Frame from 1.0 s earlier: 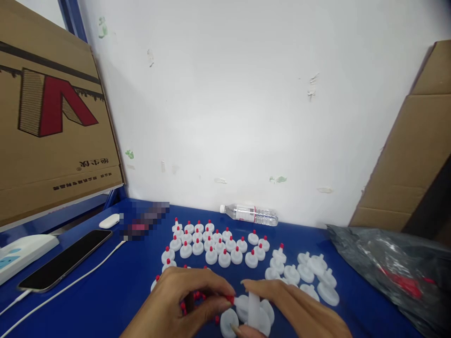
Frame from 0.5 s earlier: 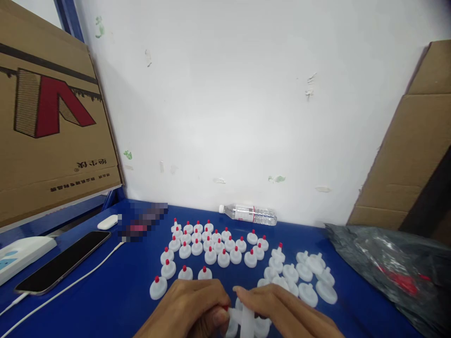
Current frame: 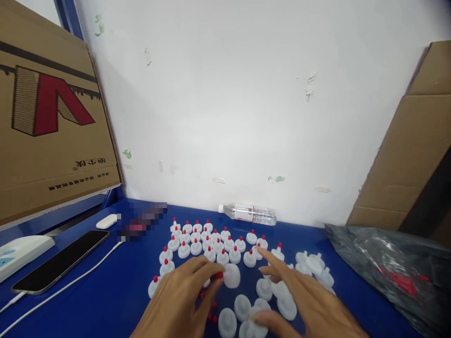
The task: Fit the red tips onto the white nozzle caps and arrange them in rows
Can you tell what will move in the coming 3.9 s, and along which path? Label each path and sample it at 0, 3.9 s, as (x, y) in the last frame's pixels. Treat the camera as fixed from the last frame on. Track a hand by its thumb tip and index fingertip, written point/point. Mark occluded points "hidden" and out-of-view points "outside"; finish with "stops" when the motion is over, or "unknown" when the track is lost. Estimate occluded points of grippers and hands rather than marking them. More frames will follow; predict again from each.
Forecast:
left hand: (218, 279)/(228, 276) (227, 289)/(236, 292)
right hand: (262, 307)/(260, 253) (246, 301)/(239, 271)

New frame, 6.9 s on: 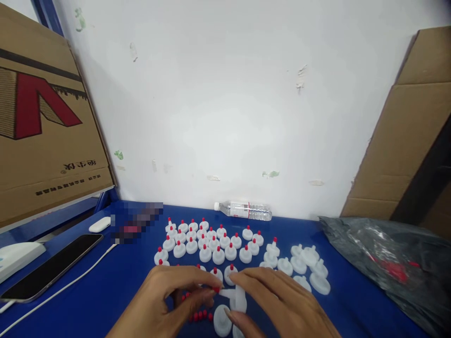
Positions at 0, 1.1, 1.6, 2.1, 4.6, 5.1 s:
small red tip: (216, 291) hidden hidden (137, 272) stops

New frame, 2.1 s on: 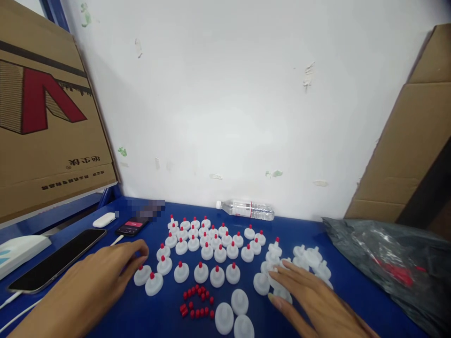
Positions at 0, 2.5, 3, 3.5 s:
white nozzle cap: hidden hidden (275, 298) (264, 329)
small red tip: hidden hidden (263, 295) (268, 329)

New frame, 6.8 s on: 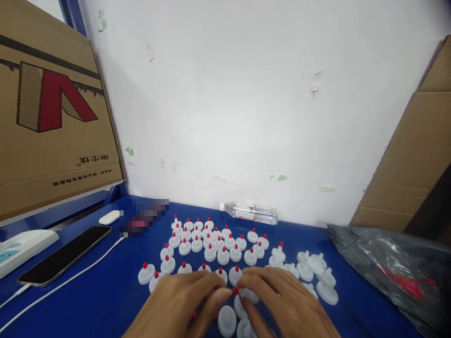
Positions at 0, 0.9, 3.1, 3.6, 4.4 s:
small red tip: (235, 292) hidden hidden (257, 290) (257, 290)
white nozzle cap: hidden hidden (243, 287) (265, 281) (265, 281)
small red tip: hidden hidden (238, 276) (267, 273) (267, 273)
left hand: (223, 286)/(220, 310) (186, 290)/(193, 293) (204, 283)/(203, 301) (191, 291)/(193, 293) (203, 266)/(204, 273)
right hand: (255, 288)/(242, 286) (263, 299)/(262, 275) (252, 292)/(235, 280) (288, 291)/(269, 274) (286, 290)/(281, 280)

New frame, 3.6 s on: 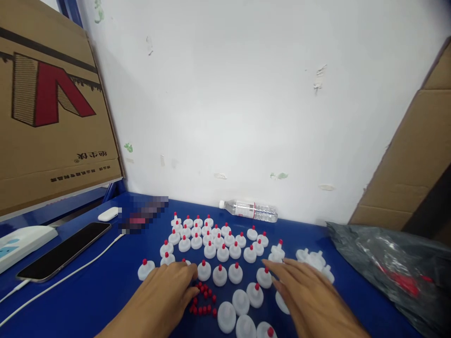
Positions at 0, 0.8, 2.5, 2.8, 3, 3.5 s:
white nozzle cap: hidden (283, 281) hidden hidden (281, 286) (277, 316)
small red tip: hidden hidden hidden (231, 292) (270, 281) (280, 307)
left hand: (190, 286)/(192, 289) (203, 263)/(204, 269) unknown
right hand: (287, 287)/(268, 270) (285, 286)/(280, 277) unknown

